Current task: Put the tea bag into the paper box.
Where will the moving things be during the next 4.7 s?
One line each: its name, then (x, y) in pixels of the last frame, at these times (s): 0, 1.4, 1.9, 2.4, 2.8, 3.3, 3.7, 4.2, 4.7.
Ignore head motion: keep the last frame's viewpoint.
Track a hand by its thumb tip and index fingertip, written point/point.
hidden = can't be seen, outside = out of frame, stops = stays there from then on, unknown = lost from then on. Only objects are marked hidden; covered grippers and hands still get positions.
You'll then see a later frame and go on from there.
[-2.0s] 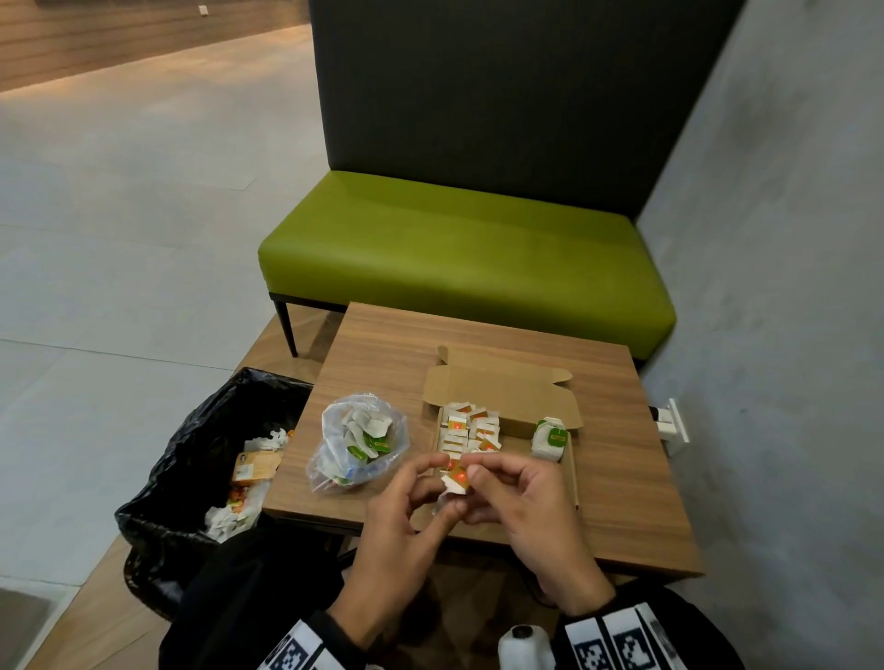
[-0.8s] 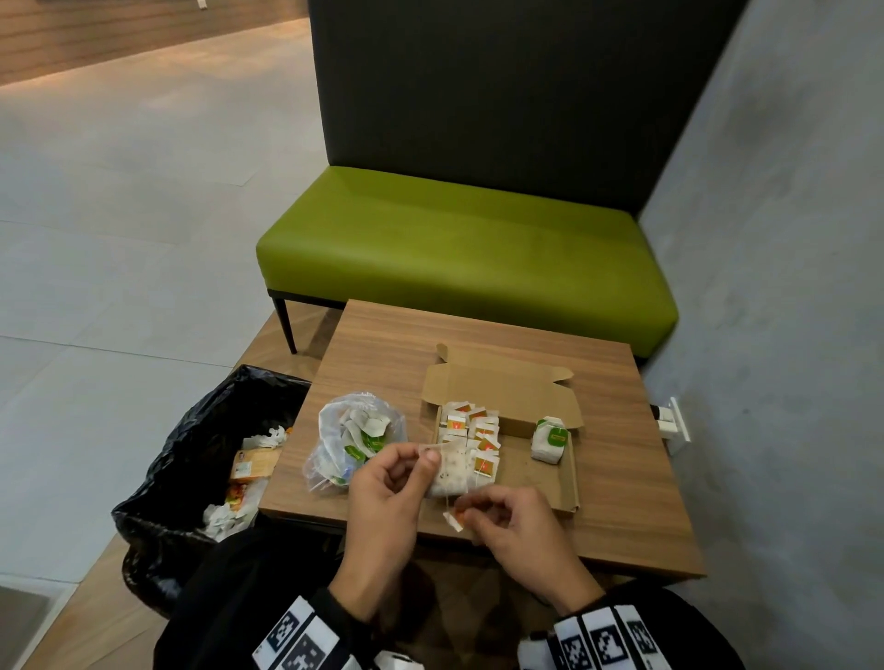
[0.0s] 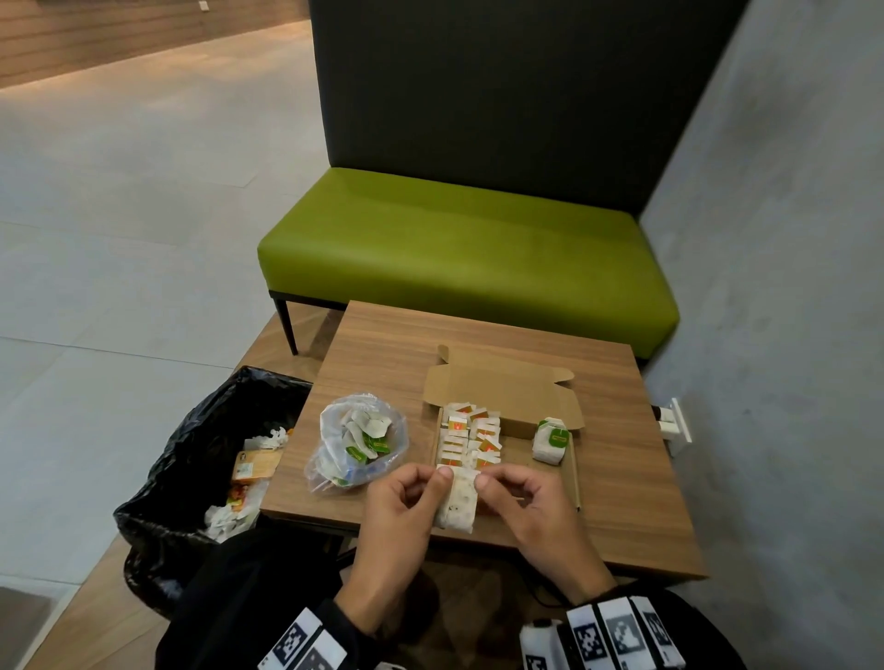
tea bag with orange tag: (459, 500) (469, 486) (477, 443) (451, 475) stops
left hand: (447, 470)/(459, 479) (460, 473)/(469, 470) (431, 457)/(436, 451) (439, 488)/(444, 465) stops
right hand: (475, 481)/(465, 477) (467, 471)/(473, 464) (485, 438)/(487, 444) (457, 467)/(458, 451) (444, 473)/(451, 447) (453, 477)/(448, 453) (440, 475)/(440, 450) (456, 462)/(449, 458) (496, 469)/(511, 487)

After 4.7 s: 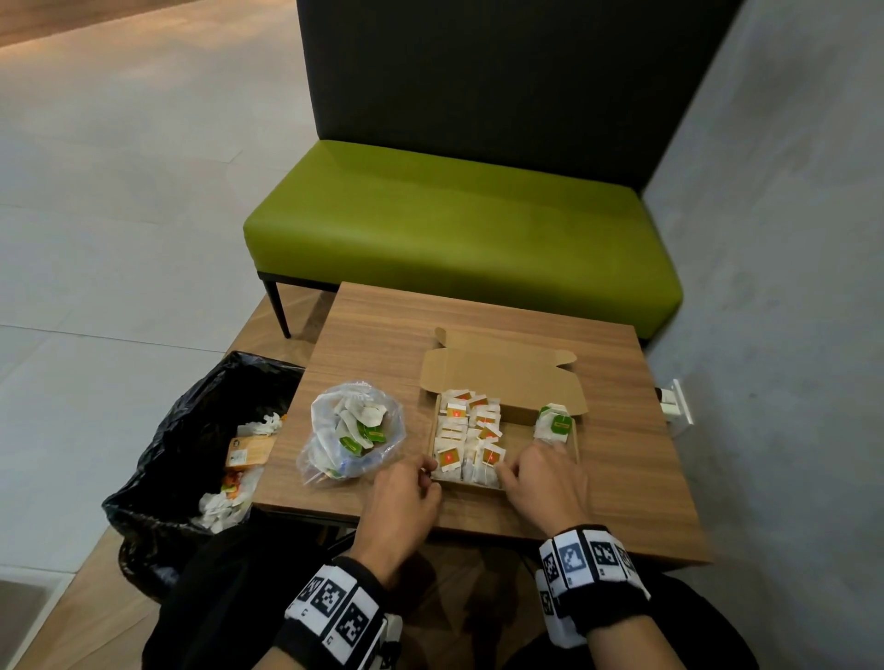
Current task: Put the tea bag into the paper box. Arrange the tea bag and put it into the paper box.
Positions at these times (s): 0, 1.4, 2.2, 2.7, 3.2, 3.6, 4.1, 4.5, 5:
tea bag with green tag: hidden hidden hidden hidden hidden (362, 409) (425, 429) (449, 486) (399, 402)
clear plastic bag of tea bags: (352, 431) (358, 431) (351, 429) (354, 428) (349, 428) (340, 422) (346, 412) (342, 422) (342, 422)
left hand: (438, 474)/(441, 451) (338, 418)/(322, 407) (348, 449)/(338, 431) (343, 465)/(344, 435) (346, 458)/(338, 428) (348, 438)/(327, 419) (340, 434)/(333, 419) (448, 479)/(462, 455) (389, 403)/(394, 399)
right hand: (496, 457)/(512, 475) (489, 433)/(490, 422) (361, 444)/(356, 415) (367, 435)/(381, 420) (372, 435)/(376, 429) (369, 415)/(373, 417) (441, 442)/(458, 461) (445, 495)/(468, 509) (471, 412)/(479, 419)

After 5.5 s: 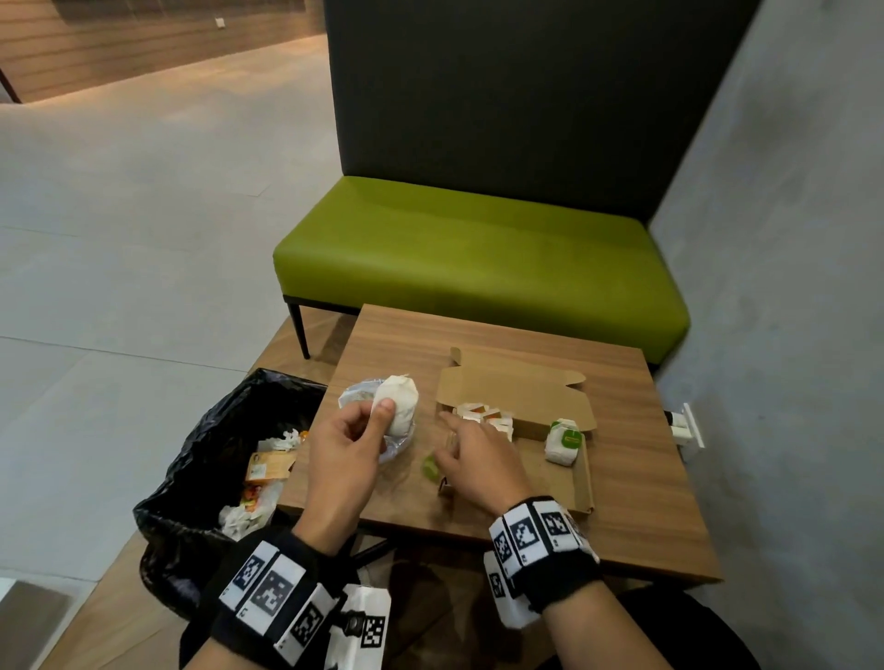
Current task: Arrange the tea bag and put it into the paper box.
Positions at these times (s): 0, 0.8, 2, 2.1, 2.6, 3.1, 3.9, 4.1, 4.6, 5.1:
tea bag with green tag: (395, 403) (470, 459) (434, 451) (454, 469) (501, 545) (484, 515) (505, 488) (518, 500) (547, 465) (559, 457)
left hand: (386, 398)/(400, 420) (466, 462)/(469, 450) (436, 448)/(434, 452) (451, 466)/(451, 464) (498, 537)/(506, 540) (508, 521)/(501, 505) (495, 490)/(505, 494) (510, 497)/(518, 503) (531, 471)/(530, 460) (516, 508)/(506, 473)
right hand: (432, 445)/(436, 417) (496, 468)/(486, 466) (520, 593)/(525, 594) (534, 569)/(534, 560) (530, 487)/(538, 463) (510, 510)/(505, 513) (514, 504)/(518, 494) (526, 508)/(530, 500) (553, 472)/(550, 472) (568, 454)/(571, 456)

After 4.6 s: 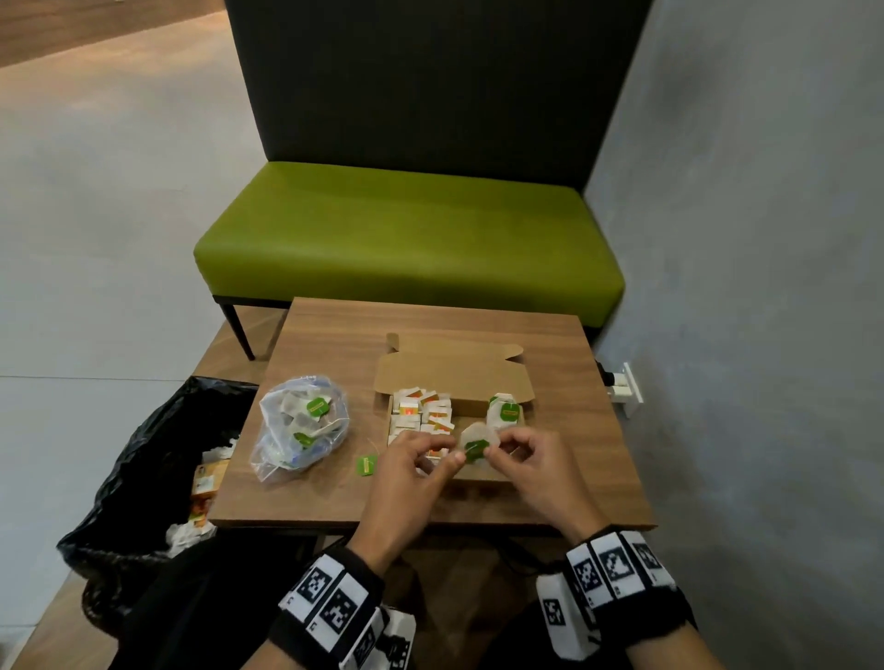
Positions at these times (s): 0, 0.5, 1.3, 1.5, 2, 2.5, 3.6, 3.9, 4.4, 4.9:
tea bag with green tag: (478, 442) (500, 431) (497, 427) (499, 429) (507, 432) stops
tea bag with green tag: hidden hidden hidden hidden hidden hidden (379, 459) (396, 482) (403, 511) (403, 487)
left hand: (460, 450)/(460, 439) (453, 487)/(445, 454) (449, 492)/(445, 461) (449, 493)/(446, 459) (465, 504)/(466, 477) (345, 414)/(340, 393) (379, 442)/(388, 437) (384, 461)/(389, 434) (394, 493)/(397, 454) (398, 482)/(381, 437)
right hand: (484, 448)/(481, 449) (507, 427)/(511, 428) (483, 441)/(475, 424) (494, 435)/(487, 422) (508, 441)/(514, 440) (511, 445)/(512, 435) (388, 481)/(384, 420) (381, 556)/(377, 535) (438, 555)/(451, 558) (417, 596)/(421, 543)

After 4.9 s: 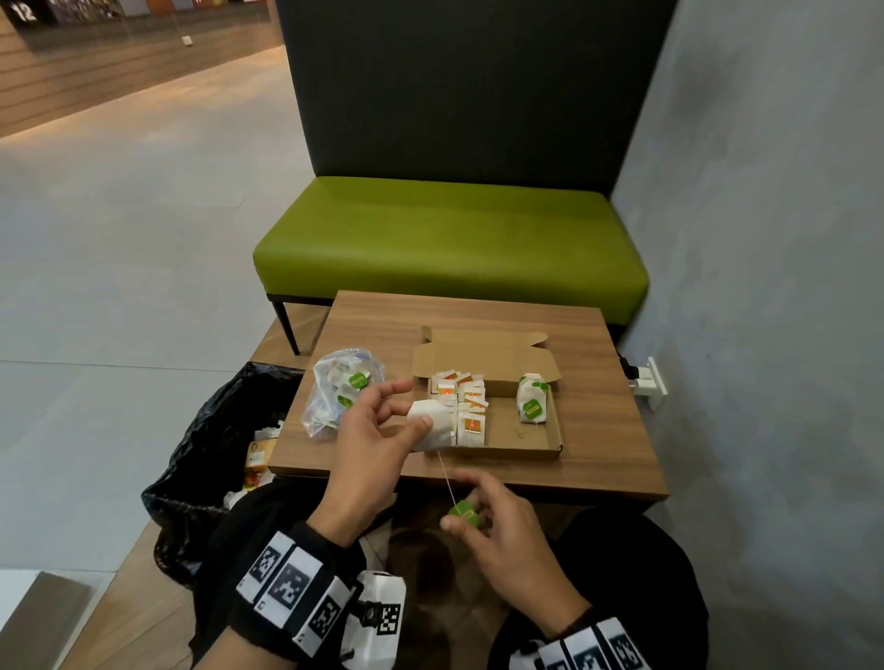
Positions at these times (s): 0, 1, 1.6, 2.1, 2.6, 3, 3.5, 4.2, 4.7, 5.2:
tea bag with green tag: (431, 424) (458, 477) (443, 474) (464, 453) (467, 463) (490, 445) (531, 401) (532, 409) (530, 405) (527, 402)
left hand: (427, 418)/(413, 382) (453, 477)/(445, 426) (455, 470)/(441, 425) (440, 455)/(454, 444) (464, 455)/(470, 442) (491, 447)/(493, 442) (494, 460)/(481, 428) (490, 461)/(483, 429) (487, 467)/(487, 440) (348, 392)/(335, 375)
right hand: (441, 514)/(445, 474) (466, 442)/(462, 427) (447, 466)/(435, 439) (469, 440)/(465, 441) (472, 455)/(472, 449) (493, 434)/(495, 426) (537, 399)/(540, 397) (542, 401)/(543, 390) (526, 420)/(535, 421) (390, 381)/(387, 377)

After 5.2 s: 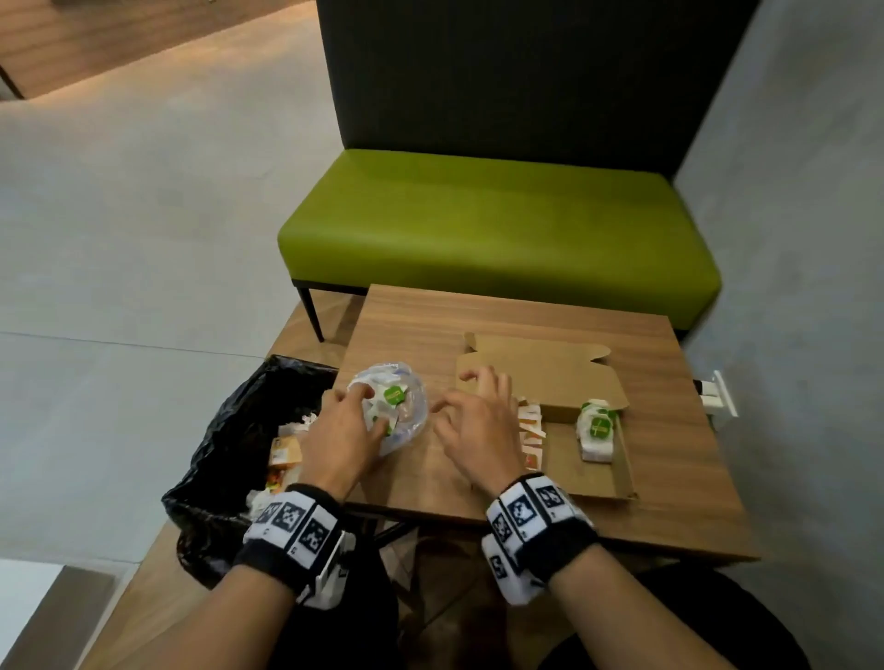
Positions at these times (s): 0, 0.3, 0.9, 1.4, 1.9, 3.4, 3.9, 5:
tea bag with green tag: hidden hidden (384, 427) (445, 425) (492, 446) (598, 452) (598, 451) (629, 467)
tea bag with green tag: hidden hidden hidden (420, 412) (430, 423) (459, 428) (459, 426) (520, 464)
left hand: (385, 418)/(370, 395) (375, 444)/(366, 404) (380, 436)/(362, 400) (414, 419)/(401, 388) (426, 417)/(431, 433) (451, 462)/(459, 464) (451, 444)/(444, 423) (494, 477)/(509, 471)
right hand: (436, 412)/(431, 406) (380, 429)/(369, 412) (395, 414)/(400, 414) (450, 421)/(454, 420) (498, 441)/(497, 439) (610, 448)/(611, 446) (609, 435)/(615, 426) (523, 470)/(508, 456)

